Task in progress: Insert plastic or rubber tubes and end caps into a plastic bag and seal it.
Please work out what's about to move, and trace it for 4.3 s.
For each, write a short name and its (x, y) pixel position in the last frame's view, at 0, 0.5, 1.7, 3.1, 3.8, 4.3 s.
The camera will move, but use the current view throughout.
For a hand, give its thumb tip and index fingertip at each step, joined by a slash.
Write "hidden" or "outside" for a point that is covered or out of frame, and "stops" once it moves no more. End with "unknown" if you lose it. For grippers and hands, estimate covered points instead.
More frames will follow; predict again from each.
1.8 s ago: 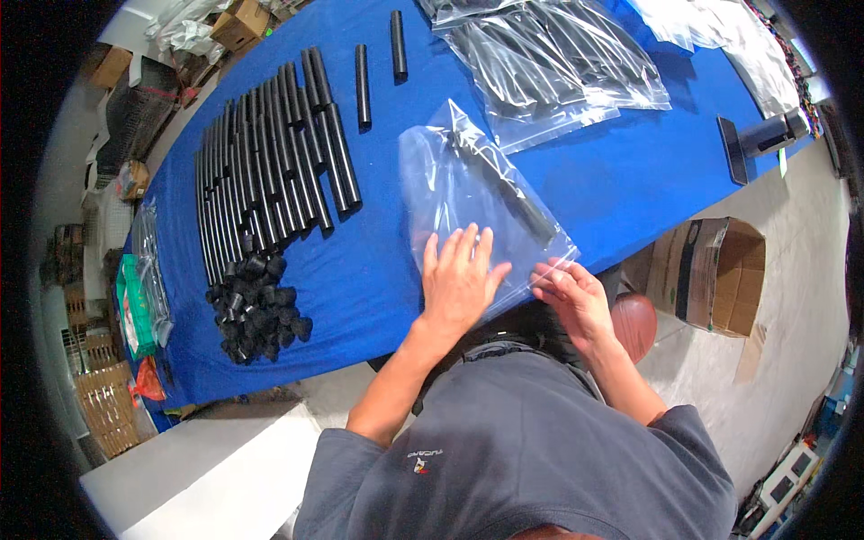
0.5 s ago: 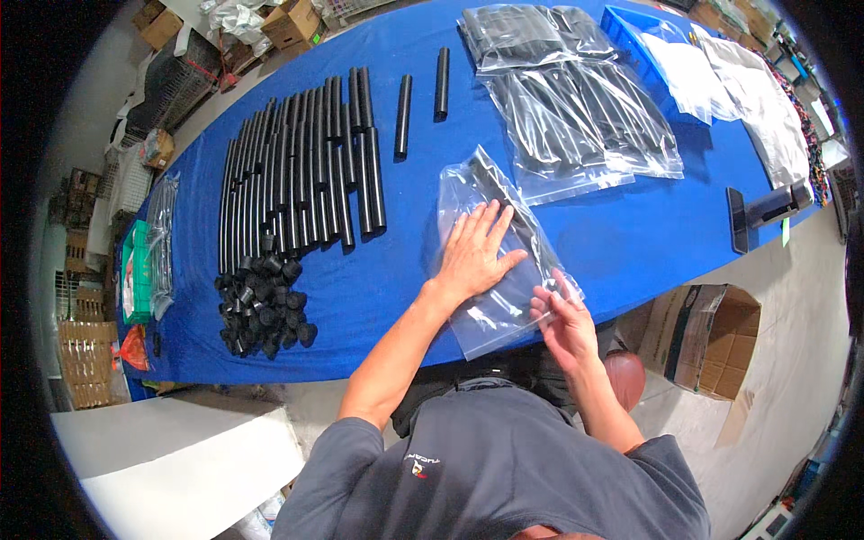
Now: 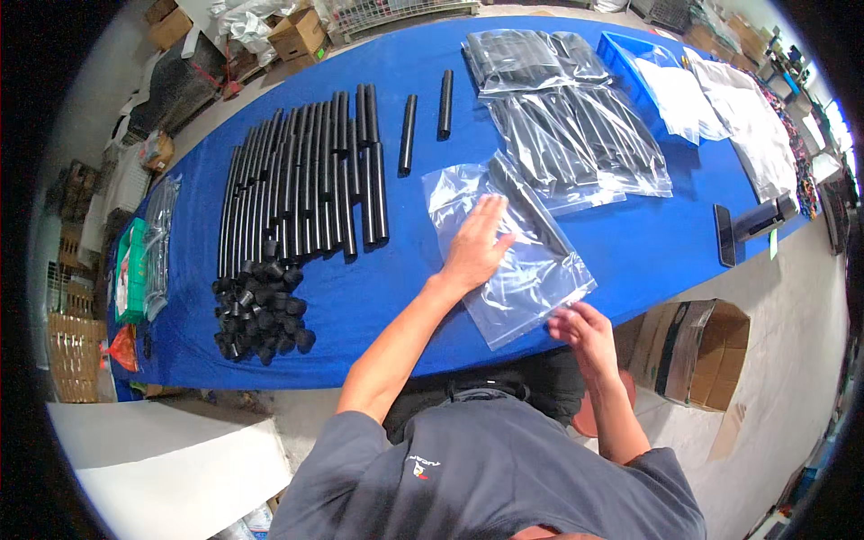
black tube: (408, 134) (408, 134) (418, 305) (484, 339) (526, 333) (507, 331)
black end cap: (305, 340) (305, 340) (305, 340) (305, 340) (442, 317) (442, 323)
left hand: (512, 237)/(501, 197) (453, 182)/(446, 166) (403, 313)/(422, 288) (322, 336)/(295, 334) (455, 326)/(450, 297) (462, 326)/(452, 300)
right hand: (570, 312)/(566, 298) (509, 323)/(510, 303) (464, 333)/(454, 277) (472, 353)/(472, 331) (549, 340)/(541, 315) (518, 337)/(515, 314)

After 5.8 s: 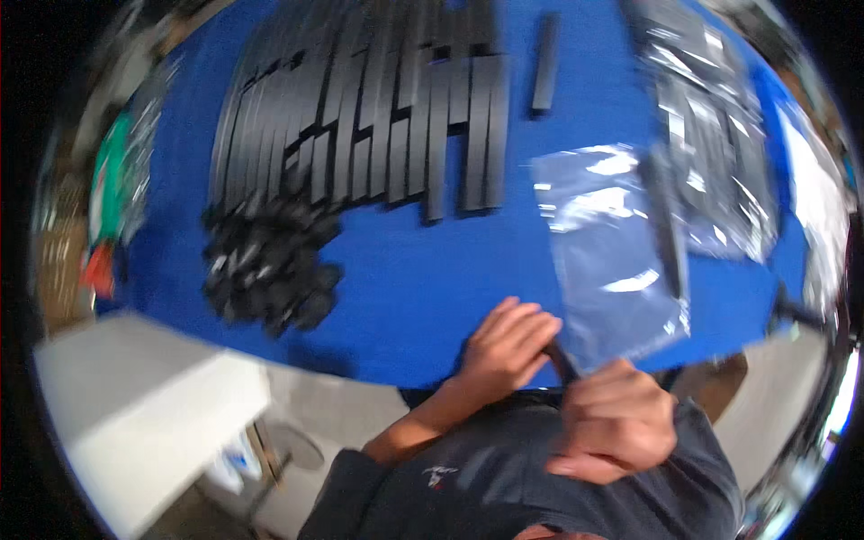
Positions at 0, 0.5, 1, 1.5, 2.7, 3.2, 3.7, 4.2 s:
clear plastic zip bag: (612, 252) (612, 252) (617, 253) (604, 245) (634, 251) (654, 266) (649, 280) (651, 278)
black tube: (568, 371) (515, 380) (694, 378) (660, 397) (649, 242) (647, 227) (655, 240) (655, 240)
black end cap: hidden hidden (633, 422) (637, 440) hidden hidden hidden hidden
left hand: (544, 355)/(554, 321) (531, 349)/(526, 324) (619, 389)/(637, 355) (597, 337)/(601, 328) (653, 344)/(651, 338) (652, 341)/(649, 335) (599, 293)/(580, 271) (559, 91)/(554, 86)
right hand: (546, 461)/(572, 440) (548, 429)/(601, 355) (628, 434)/(632, 402) (629, 449)/(633, 425) (626, 309)/(647, 292) (626, 283)/(657, 263) (632, 362)/(645, 348) (632, 381)/(636, 374)

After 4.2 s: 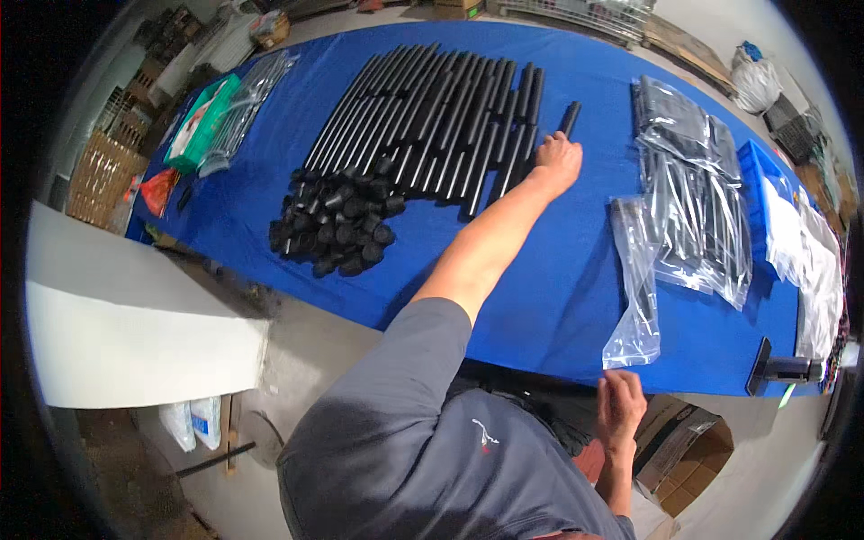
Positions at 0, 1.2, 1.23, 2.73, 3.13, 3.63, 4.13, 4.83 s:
black tube: (564, 128) (541, 322) (542, 329) (568, 340) (551, 312) (526, 274) (526, 283) (545, 318)
black end cap: (382, 166) (391, 169) (413, 177) (518, 305) (519, 308) (519, 312) (519, 315) (614, 372)
left hand: (568, 157)/(565, 154) (398, 169)/(394, 165) (411, 174)/(406, 171) (517, 317)/(525, 293) (512, 317)/(518, 305) (514, 324)/(515, 300) (515, 335)/(524, 303) (562, 368)/(561, 353)
right hand: (603, 379)/(606, 371) (520, 339)/(528, 339) (519, 347)/(532, 348) (576, 380)/(582, 326) (493, 325)/(498, 287) (466, 308)/(472, 297) (498, 326)/(504, 315) (556, 378)/(585, 350)

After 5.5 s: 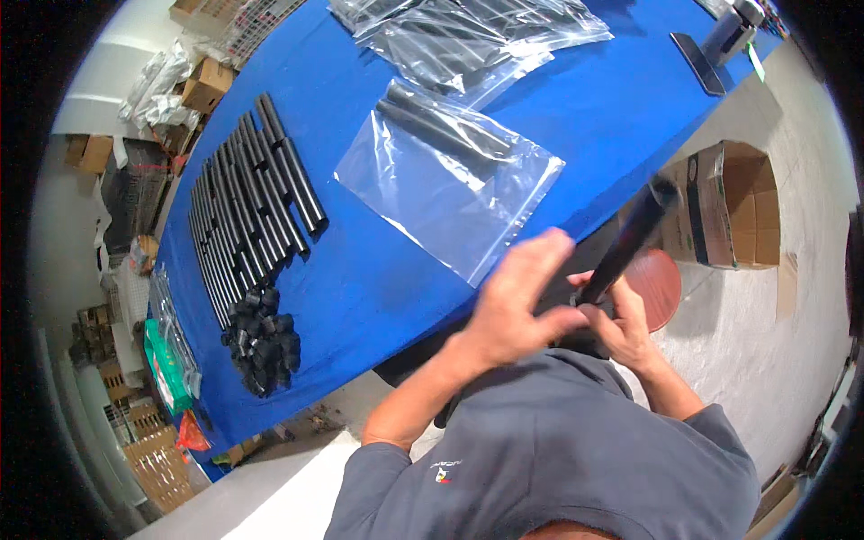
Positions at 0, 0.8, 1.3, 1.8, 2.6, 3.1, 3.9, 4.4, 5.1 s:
clear plastic zip bag: (448, 178) (449, 171) (445, 171) (445, 165) (463, 168) (456, 172) (442, 159) (445, 157) (450, 154)
black tube: (625, 246) (603, 256) (586, 272) (592, 266) (593, 253) (526, 254) (402, 171) (404, 168) (387, 175)
black end cap: (663, 190) (566, 197) (547, 220) (557, 215) (554, 205) (497, 206) hidden hidden hidden
left hand: (579, 319)/(564, 242) (509, 249)/(515, 220) (490, 242)/(488, 228) (502, 244)/(495, 228) (488, 242)/(482, 241) (487, 238)/(481, 237) (497, 216)/(491, 208) (495, 203)/(483, 178) (339, 182)/(332, 185)
right hand: (582, 309)/(582, 277) (636, 308)/(631, 284) (635, 308)/(629, 287) (642, 308)/(635, 286) (645, 297)/(636, 276) (598, 276)/(595, 248) (463, 188)/(440, 149) (471, 179)/(459, 154) (537, 273)/(534, 270)

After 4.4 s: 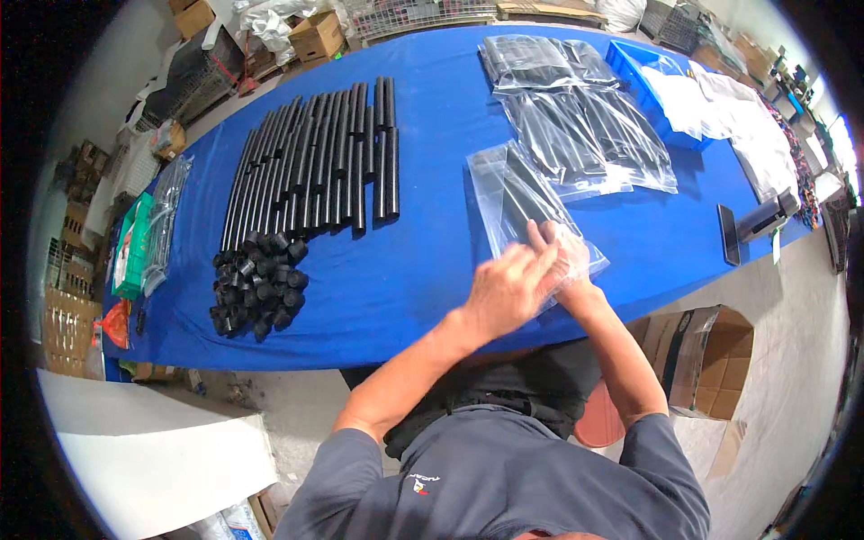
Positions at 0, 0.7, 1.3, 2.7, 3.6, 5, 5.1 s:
clear plastic zip bag: (532, 223) (515, 234) stops
black tube: (393, 173) (397, 164) (433, 260) (472, 356) (458, 337) (427, 267) (421, 270)
left hand: (551, 276)/(553, 253) (420, 192)/(411, 190) (438, 285)/(432, 277) (451, 359)/(435, 311) (407, 338)/(387, 307) (447, 309)/(440, 283) (441, 313)/(433, 289)
right hand: (530, 251)/(532, 227) (557, 344)/(559, 340) (460, 325)/(453, 279) (509, 386)/(501, 371) (529, 360)/(520, 333) (325, 295)/(355, 294) (331, 295)/(354, 297)

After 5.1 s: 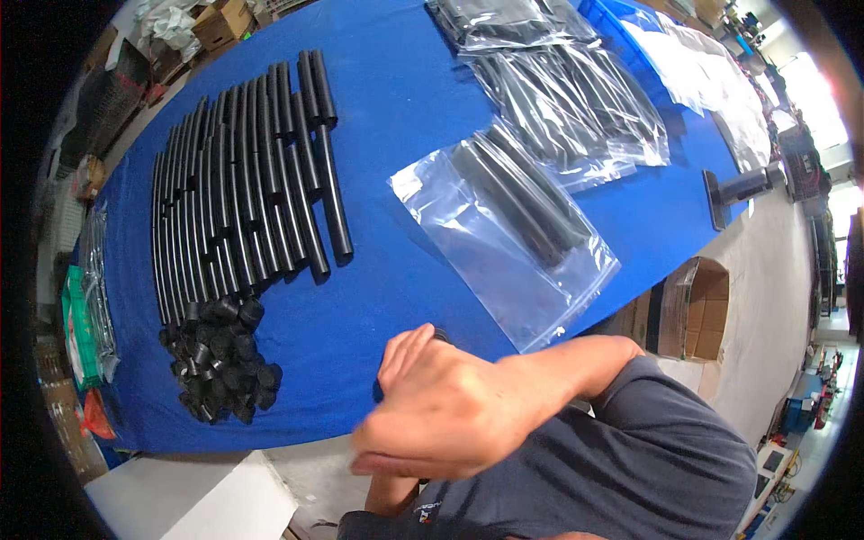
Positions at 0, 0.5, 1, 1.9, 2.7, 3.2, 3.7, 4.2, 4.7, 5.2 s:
clear plastic zip bag: (508, 232) (508, 232) (508, 232) (514, 235) (510, 223) (506, 215) (513, 217) (521, 247) stops
black tube: (440, 342) (417, 337) (414, 375) (611, 361) (508, 235) (502, 229) stops
black tube: (335, 193) (335, 193) (335, 193) (335, 193) (335, 193) (335, 193) (335, 193) (334, 187) (432, 295) (427, 296)
black end cap: hidden (440, 341) (522, 377) (618, 411) hidden hidden hidden hidden hidden hidden
black end cap: hidden hidden hidden hidden (252, 314) (252, 314) (252, 314) (252, 314) (255, 305) (258, 295)
left hand: (449, 348)/(437, 330) (463, 354)/(436, 325) (464, 362)/(451, 348) (535, 332)/(554, 320) (570, 321)/(584, 300) (563, 314)/(577, 294) (419, 215)/(410, 199) (358, 217)/(350, 208) (251, 293)/(230, 279) (257, 297)/(249, 291)
right hand: (363, 449)/(389, 436) (390, 455)/(395, 437) (486, 383)/(479, 339) (611, 413)/(606, 392) (517, 270)/(524, 244) (507, 267)/(527, 214) (549, 270)/(551, 238) (558, 354)/(551, 349) (449, 348)/(439, 313) (449, 346)/(437, 316)

